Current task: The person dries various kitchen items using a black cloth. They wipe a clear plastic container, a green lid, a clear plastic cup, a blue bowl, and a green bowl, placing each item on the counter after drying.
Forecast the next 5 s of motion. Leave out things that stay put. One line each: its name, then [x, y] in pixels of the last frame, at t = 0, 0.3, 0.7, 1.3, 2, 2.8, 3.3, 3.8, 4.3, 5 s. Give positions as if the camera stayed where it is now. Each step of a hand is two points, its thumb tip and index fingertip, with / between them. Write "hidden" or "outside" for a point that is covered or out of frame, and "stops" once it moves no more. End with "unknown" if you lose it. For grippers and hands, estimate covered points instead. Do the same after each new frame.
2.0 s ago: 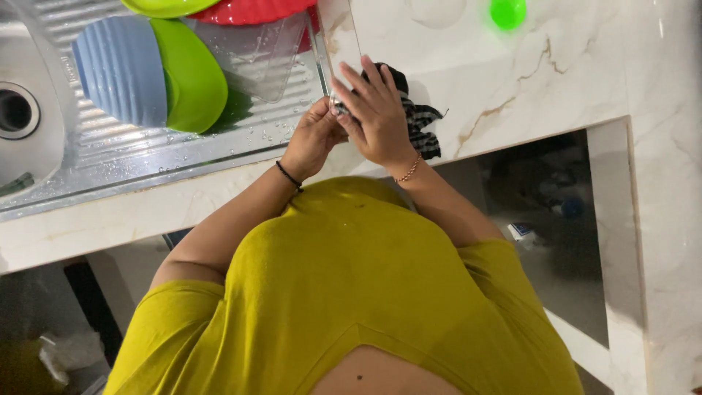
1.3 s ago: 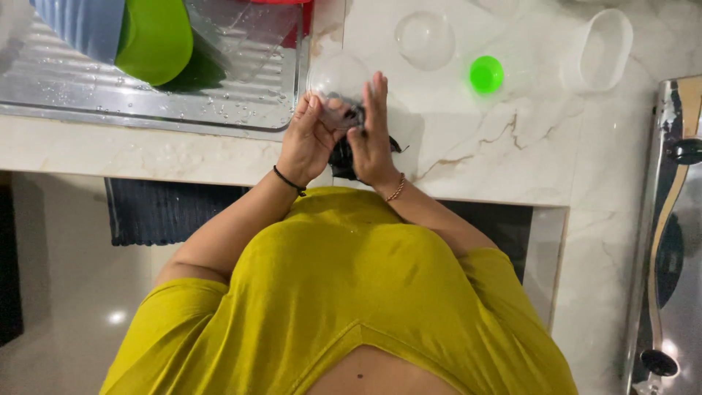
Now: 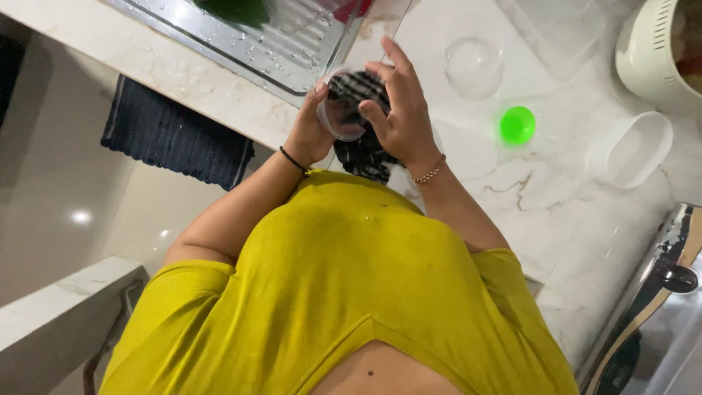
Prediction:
black checked cloth: [360, 123] [369, 125] [366, 137] [366, 138] [357, 140] [371, 139] [351, 137] [355, 143] [357, 145] [391, 139]
small round clear plastic cup: [348, 105] [348, 107] [350, 110] [349, 107] [331, 84] [466, 63] [488, 80] stops
left hand: [322, 85]/[350, 74] [331, 89]/[349, 77] [341, 101]/[348, 80] [338, 99]/[348, 75] [305, 80]/[316, 44] [367, 174]/[379, 137] [351, 167]/[356, 141] outside outside outside
right hand: [362, 101]/[371, 65] [340, 137]/[334, 127] [350, 133]/[345, 124] [342, 131]/[334, 107] [352, 149]/[348, 117] [463, 95]/[458, 81] [353, 160]/[350, 127] [365, 145]/[365, 136] [367, 149]/[369, 138] [437, 151]/[444, 148]

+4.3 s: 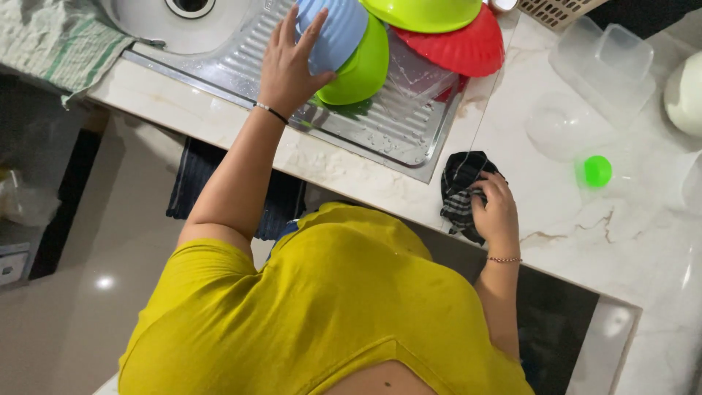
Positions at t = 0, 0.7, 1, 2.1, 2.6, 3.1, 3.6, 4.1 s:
black checked cloth: [464, 193] [511, 187] [549, 207] [551, 185] [541, 205] [515, 203] [514, 199] [511, 175]
blue ribbed bowl: [332, 31] [264, 10] [322, 44] [618, 185] [648, 186] [614, 182] [618, 179] [634, 169]
left hand: [330, 78]/[323, 12] [232, 47]/[183, 4] [232, 87]/[201, 23] [519, 169]/[512, 133] [533, 178]/[526, 137] [520, 164]/[514, 130] [529, 177]/[528, 129] [533, 180]/[529, 125]
right hand: [474, 196]/[476, 186] [561, 196]/[572, 193] [629, 215]/[635, 214] [506, 207]/[518, 169] [525, 214]/[504, 180] [491, 228]/[492, 188] [495, 199]/[499, 184] [491, 196]/[499, 170]

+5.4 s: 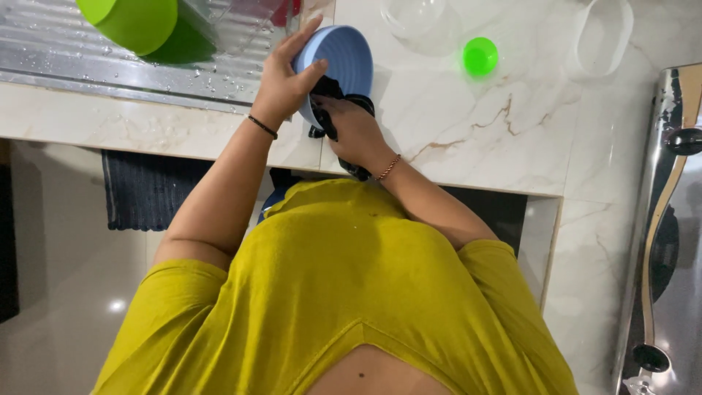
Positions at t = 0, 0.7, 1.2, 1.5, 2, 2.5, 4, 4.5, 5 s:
black checked cloth: [340, 110] [336, 120] [335, 120] [344, 112] [334, 111] [324, 131] [353, 99] [377, 111] [414, 105]
blue ribbed bowl: [335, 75] [334, 73] [335, 77] [332, 81] [327, 83] [322, 84] [375, 70] [343, 111] [369, 135]
left hand: [323, 68]/[318, 19] [329, 93]/[306, 40] [321, 86]/[314, 38] [321, 78]/[325, 39] [316, 76]/[315, 40] [313, 85]/[311, 47] [328, 103]/[333, 98] [304, 107]/[297, 122] [327, 136]/[342, 131]
right hand: [329, 135]/[317, 100] [321, 134]/[322, 106] [325, 137]/[321, 103] [324, 147]/[323, 110] [315, 116]/[312, 84] [304, 118]/[293, 90] [321, 130]/[328, 99] [388, 73]/[377, 68] [386, 97]/[410, 90]

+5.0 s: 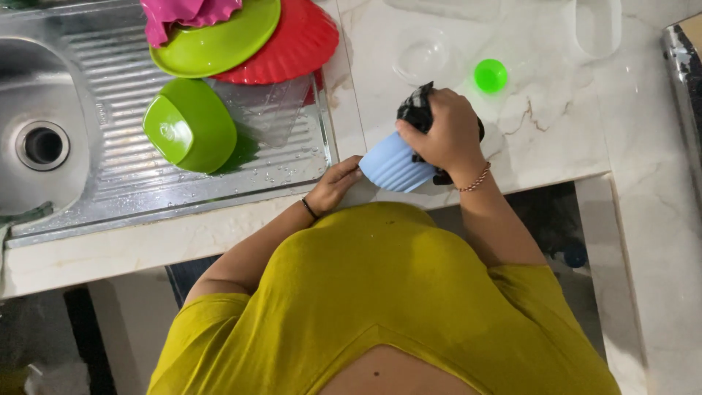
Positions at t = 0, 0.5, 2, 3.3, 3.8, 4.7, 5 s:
black checked cloth: [426, 123] [392, 131] [388, 143] [387, 113] [399, 137] [405, 134] [392, 153]
blue ribbed bowl: [397, 162] [377, 168] [347, 109] [360, 129] [360, 120] [370, 137] [357, 123]
left hand: [360, 173]/[373, 166] [362, 185]/[368, 183] [320, 130]/[328, 110] [341, 139]/[347, 128] [328, 129]/[337, 117] [347, 154]/[351, 135] [331, 140]/[336, 123]
right hand: [400, 124]/[418, 112] [362, 135]/[378, 122] [375, 144]/[386, 120] [369, 126]/[380, 102] [382, 160]/[377, 156] [409, 101]/[399, 101] [393, 141]/[391, 123]

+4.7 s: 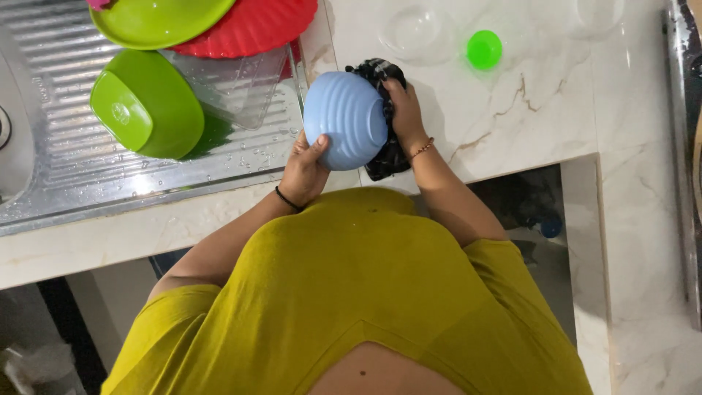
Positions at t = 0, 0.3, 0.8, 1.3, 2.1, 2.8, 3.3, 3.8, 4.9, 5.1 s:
black checked cloth: [386, 115] [371, 136] [351, 125] [462, 174] [464, 204] [329, 199] [329, 205] [322, 194] [248, 160] [254, 154]
blue ribbed bowl: [344, 120] [330, 104] [322, 95] [358, 109] [388, 111] [345, 123] stops
green square bowl: [147, 104] [147, 104] [147, 104] [147, 104] [147, 104] [147, 104] outside outside [188, 179] [189, 174]
left hand: [322, 136]/[327, 115] [305, 120]/[311, 102] [315, 122]/[317, 107] [376, 159]/[370, 147] [382, 157]/[379, 135] [204, 169]/[150, 132] [153, 185]/[107, 155] [50, 207]/[22, 181] [236, 160]/[244, 142] [237, 158]/[233, 139]
right hand: [392, 80]/[381, 80] [371, 124]/[371, 103] [338, 144]/[343, 102] [479, 147]/[454, 140] [472, 196]/[468, 177] [319, 190]/[318, 170] [313, 193]/[310, 174] [307, 184]/[302, 164] [243, 154]/[237, 126] [259, 192]/[249, 169]

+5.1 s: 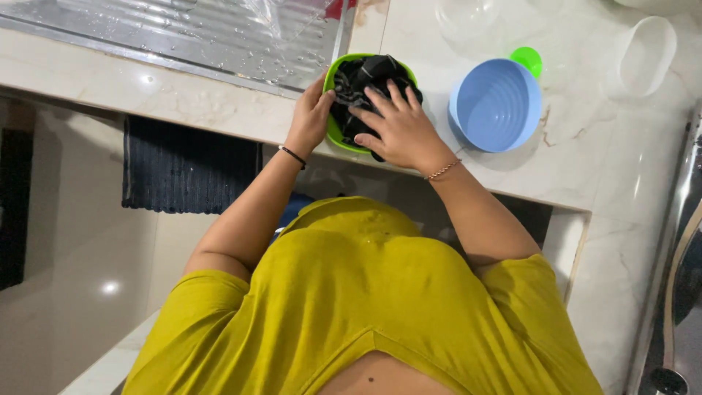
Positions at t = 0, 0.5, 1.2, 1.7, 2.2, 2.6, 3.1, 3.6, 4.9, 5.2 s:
black checked cloth: [367, 97] [374, 81] [360, 97] [358, 107] [363, 99] [363, 116] [373, 107] [381, 104] [365, 130] [380, 133]
green square bowl: [371, 103] [370, 99] [367, 95] [369, 83] [375, 96] [372, 113] [383, 112] [373, 106] stops
left hand: [331, 92]/[331, 69] [327, 95]/[328, 66] [326, 92]/[325, 67] [328, 97]/[321, 63] [336, 107]/[331, 72] [332, 92]/[335, 87] [339, 100]/[342, 87] [337, 105]/[342, 84] [331, 104]/[334, 83] [330, 103]/[331, 80]
right hand: [358, 139]/[354, 110] [349, 111]/[354, 91] [337, 101]/[342, 89] [345, 84]/[353, 75] [360, 58]/[360, 43] [331, 84]/[346, 60] [347, 68]/[358, 54] [373, 66]/[384, 52] [369, 164]/[361, 134] [383, 150]/[375, 116]

